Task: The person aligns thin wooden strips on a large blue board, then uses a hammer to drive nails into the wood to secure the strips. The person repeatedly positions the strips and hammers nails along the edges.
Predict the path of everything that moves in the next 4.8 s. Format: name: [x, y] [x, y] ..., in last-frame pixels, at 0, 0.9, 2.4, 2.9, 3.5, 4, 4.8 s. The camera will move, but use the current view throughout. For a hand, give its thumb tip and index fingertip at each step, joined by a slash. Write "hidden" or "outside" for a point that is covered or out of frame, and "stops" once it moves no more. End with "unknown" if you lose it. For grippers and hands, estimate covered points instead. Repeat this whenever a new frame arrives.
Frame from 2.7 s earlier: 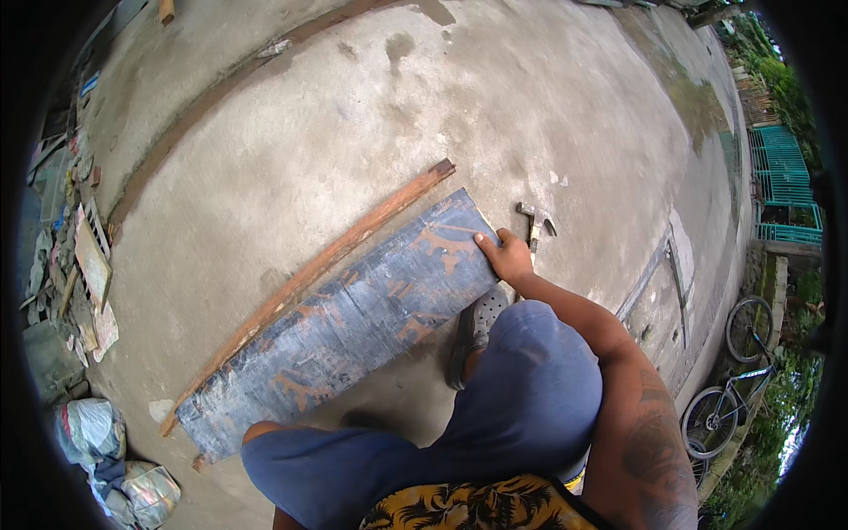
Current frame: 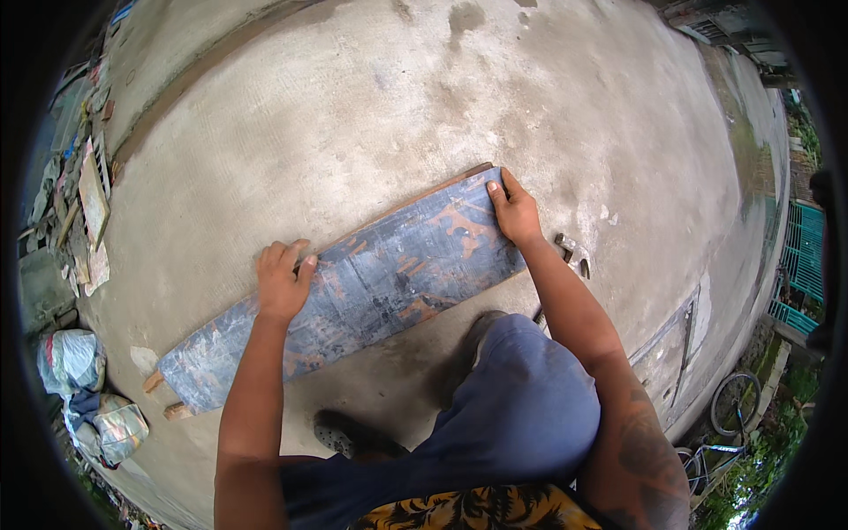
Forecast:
large blue board: [364, 289] [348, 292] [412, 270] [424, 271] [352, 279] [361, 280] [355, 276]
long thin wooden strip: [325, 248] [305, 259] [353, 231] [363, 224] [332, 244] stops
claw hammer: [567, 256] [567, 256] [567, 256] [567, 256] [566, 266] [519, 101] [519, 109]
left hand: [311, 260]/[308, 250] [257, 305]/[242, 306] [427, 195]/[425, 187] [432, 191]/[428, 188] [444, 190]/[438, 190] [448, 189]/[443, 187] [445, 196]/[439, 193]
right hand: [491, 185]/[503, 171] [491, 177]/[501, 161] [477, 198]/[478, 179] [482, 200]/[488, 180] [557, 286]/[565, 285] [512, 109]/[498, 102] [517, 118]/[497, 120]

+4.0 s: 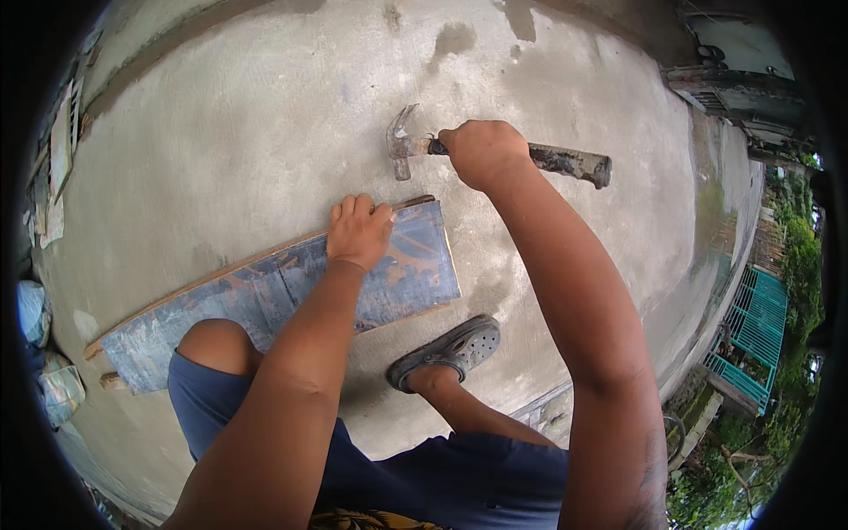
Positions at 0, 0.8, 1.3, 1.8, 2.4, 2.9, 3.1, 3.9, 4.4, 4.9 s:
large blue board: [292, 294] [286, 290] [287, 290] [290, 290] [295, 286] [343, 287] [344, 288] [348, 283] [297, 284] [291, 280]
long thin wooden strip: [276, 252] [272, 251] [273, 251] [275, 252] [280, 248] [293, 249] [304, 245] [294, 247] [284, 248] [290, 243]
claw hammer: [477, 150] [475, 157] [471, 156] [477, 164] [478, 182] [495, 229] [478, 241] [475, 236] [478, 251] [478, 251]
left hand: [389, 219]/[385, 215] [385, 224]/[380, 221] [384, 224]/[381, 222] [384, 225]/[387, 218] [377, 227]/[383, 217] [371, 216]/[366, 211] [370, 211]/[361, 209] [375, 215]/[368, 215] [382, 222]/[378, 221] [383, 216]/[375, 216]
right hand: [469, 155]/[457, 143] [471, 164]/[452, 161] [463, 164]/[447, 163] [470, 174]/[455, 166] [468, 188]/[455, 174] [483, 239]/[490, 233] [468, 253]/[474, 243] [470, 249]/[475, 239] [425, 226]/[433, 214] [421, 221]/[428, 208]

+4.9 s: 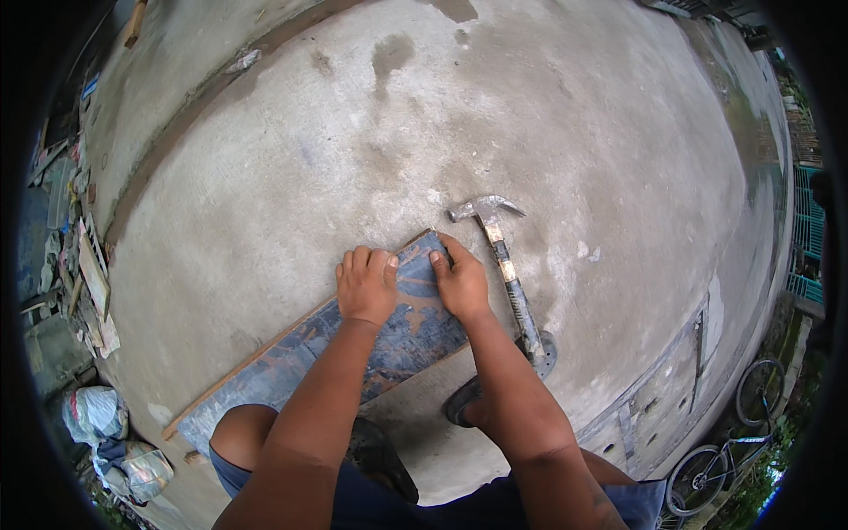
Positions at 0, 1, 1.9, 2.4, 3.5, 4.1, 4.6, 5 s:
large blue board: [321, 347] [322, 347] [377, 343] [395, 332] [341, 328] [332, 335] [338, 328] [334, 318]
long thin wooden strip: [311, 313] [312, 314] [315, 314] [325, 304] [322, 305] [317, 308] [324, 304] [324, 294]
right hand: [435, 253]/[441, 237] [433, 256]/[442, 232] [428, 257]/[434, 239] [431, 269]/[450, 243] [433, 266]/[437, 251] [438, 260]/[443, 241] [437, 265]/[444, 246] [431, 273]/[436, 257]

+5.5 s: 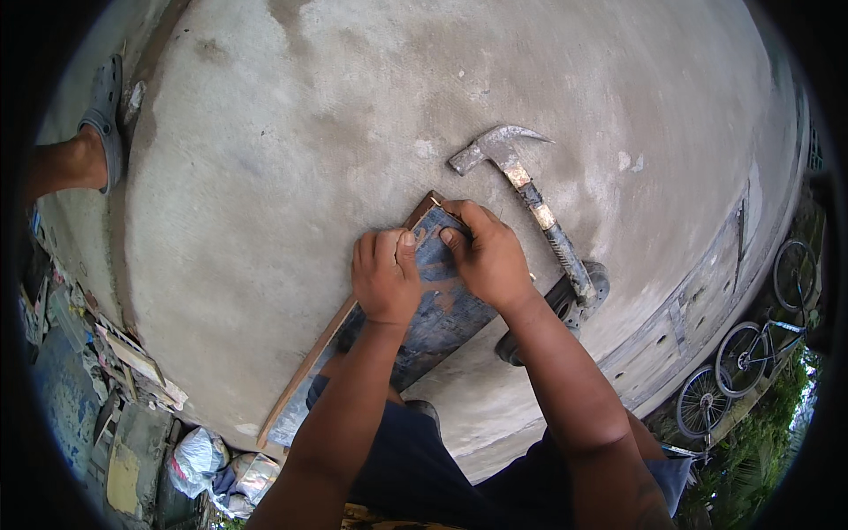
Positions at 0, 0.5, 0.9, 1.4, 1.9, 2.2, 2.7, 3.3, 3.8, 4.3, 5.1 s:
large blue board: [411, 331] [388, 339] [393, 361] [393, 361] [406, 342] [405, 336] [413, 338] [360, 338] [359, 337] [380, 338] [414, 338]
long thin wooden strip: [344, 310] [394, 241] [394, 241] [394, 241] [346, 311] [345, 310] [349, 305] stops
claw hammer: [538, 209] [538, 209] [538, 209] [538, 209] [538, 209] [538, 209] [538, 209] [537, 191] [487, 128] [472, 106] [522, 263]
small metal nail: hidden hidden [402, 243] [445, 265] [421, 242] [426, 238] [423, 230] hidden hidden hidden [433, 226]
handful of small nails: hidden [371, 257] [390, 256] [407, 274] hidden hidden hidden hidden hidden hidden hidden
left hand: [411, 235]/[403, 236] [365, 239]/[373, 221] [410, 246]/[397, 207] [441, 269]/[435, 248] [426, 238]/[420, 233] [429, 235]/[421, 228] [428, 227]/[419, 222] [433, 231]/[425, 224] [432, 235]/[426, 235] unknown
right hand: [449, 232]/[451, 207] [454, 228]/[467, 200] [434, 264]/[434, 238] [457, 250]/[448, 257] [450, 231]/[457, 205] [444, 232]/[449, 204] [444, 228]/[451, 201] [513, 187]/[537, 166] [442, 159]/[449, 134] [428, 153]/[440, 132] [504, 269]/[506, 235]

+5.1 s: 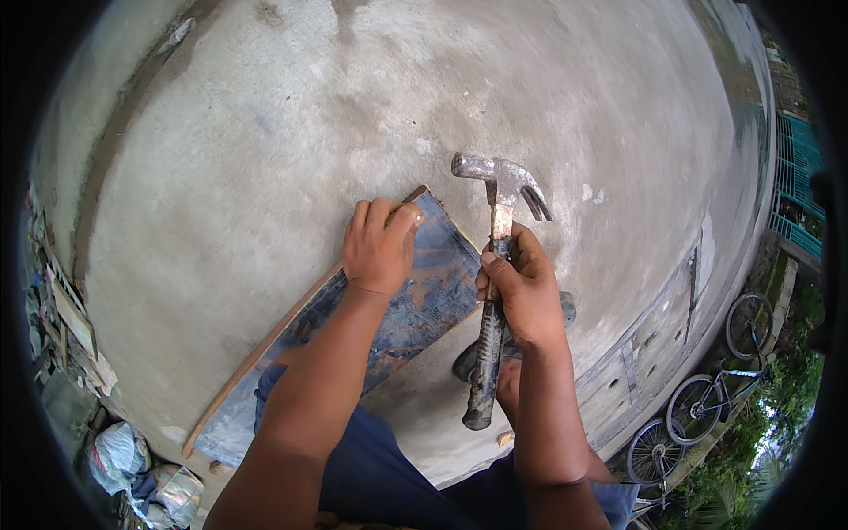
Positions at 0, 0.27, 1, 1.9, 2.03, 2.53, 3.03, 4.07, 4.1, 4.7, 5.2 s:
large blue board: [387, 318] [391, 322] [382, 323] [373, 325] [377, 325] [377, 325] [377, 326] [372, 335] stops
long thin wooden strip: [322, 282] [321, 284] [314, 291] [302, 302] [306, 301] [303, 304] [299, 306] [294, 316] stops
claw hammer: [500, 252] [478, 285] [463, 296] [487, 334] [458, 296] [469, 294] [479, 302] [513, 310] [515, 314] [494, 316] [509, 358]
left hand: [410, 222]/[414, 217] [417, 219]/[418, 211] [415, 218]/[412, 208] [395, 221]/[391, 213] [399, 221]/[396, 213] [399, 222]/[396, 216] [396, 224]/[392, 217] [390, 232]/[390, 223] [391, 231]/[390, 223] [384, 225]/[382, 217] [386, 227]/[384, 219]
right hand: [483, 255]/[485, 230] [465, 291]/[478, 254] [442, 307]/[462, 273] [451, 327]/[462, 324] [450, 316]/[464, 306] [455, 309]/[465, 302] [458, 313]/[466, 311] [465, 336]/[474, 330] [464, 338]/[475, 332] [457, 333]/[460, 332] [453, 339]/[454, 340]

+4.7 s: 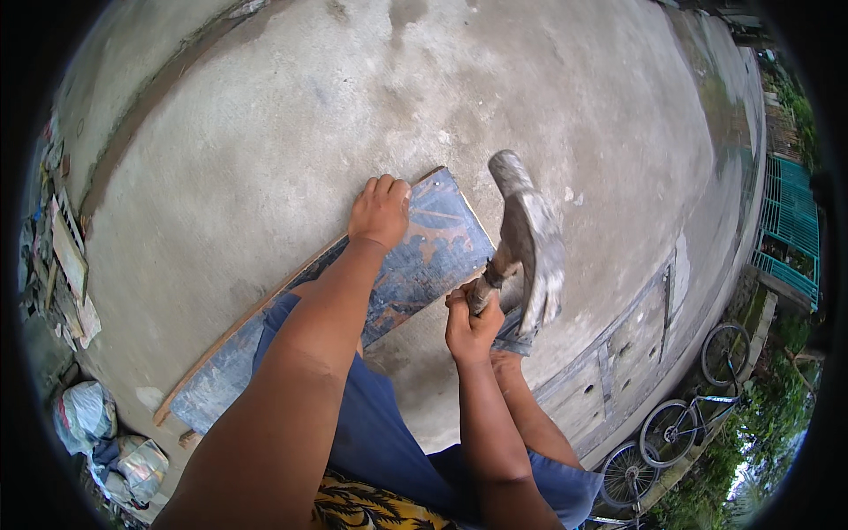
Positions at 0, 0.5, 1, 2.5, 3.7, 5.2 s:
large blue board: [378, 285] [381, 288] [380, 286] [378, 283] [377, 282] [397, 275]
long thin wooden strip: [314, 258] [312, 264] [313, 260] [319, 256] [316, 256] [334, 245]
claw hammer: [492, 278] [503, 318] [508, 325] [574, 263] [473, 257] [525, 217]
left hand: [404, 199]/[404, 192] [406, 201]/[406, 194] [407, 201]/[405, 194] [402, 200]/[401, 195] [405, 202]/[403, 196] [460, 231]/[455, 228]
right hand: [459, 292]/[462, 291] [455, 298]/[456, 298] [461, 299]/[463, 298] [490, 287]/[497, 282] [447, 293]/[450, 289] [467, 226]/[458, 230]

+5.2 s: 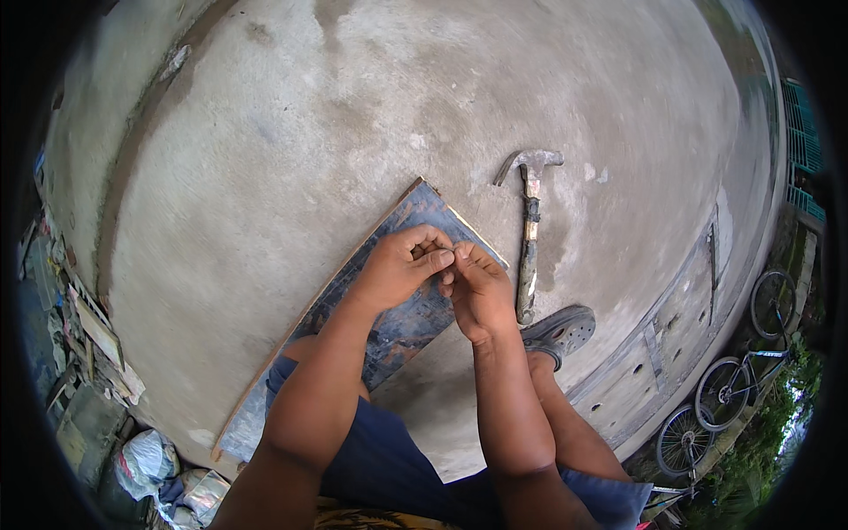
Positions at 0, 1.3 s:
handful of small nails: [421, 252] [380, 220]
left hand: [453, 256]/[450, 248] [400, 210]/[395, 208]
right hand: [461, 246]/[451, 254] [519, 253]/[526, 263]

